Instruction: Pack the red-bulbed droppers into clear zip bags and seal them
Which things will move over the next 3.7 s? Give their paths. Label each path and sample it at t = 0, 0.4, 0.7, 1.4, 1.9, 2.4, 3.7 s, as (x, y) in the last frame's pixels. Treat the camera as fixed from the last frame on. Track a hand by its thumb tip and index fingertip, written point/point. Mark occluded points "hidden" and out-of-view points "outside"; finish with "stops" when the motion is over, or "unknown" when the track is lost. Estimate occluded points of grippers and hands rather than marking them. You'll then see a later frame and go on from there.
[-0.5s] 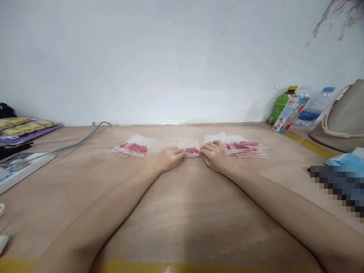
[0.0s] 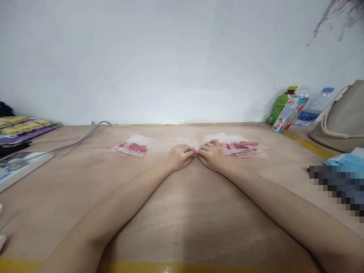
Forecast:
clear zip bag of red-bulbed droppers: (193, 149) (194, 148) (194, 150) (191, 150) (200, 144) (208, 143) (213, 141)
clear zip bag of red-bulbed droppers: (137, 146) (137, 146) (137, 146) (137, 146) (137, 146) (143, 144) (184, 147)
left hand: (193, 155)/(194, 155) (195, 155)/(193, 156) (191, 154)/(189, 157) (180, 154)/(178, 158) (170, 156)/(169, 151) (160, 154)/(151, 148) (181, 155)/(184, 153)
right hand: (197, 154)/(196, 154) (197, 154)/(197, 155) (200, 154)/(200, 156) (201, 152)/(201, 154) (212, 147)/(206, 148) (219, 151)/(216, 139) (194, 151)/(194, 153)

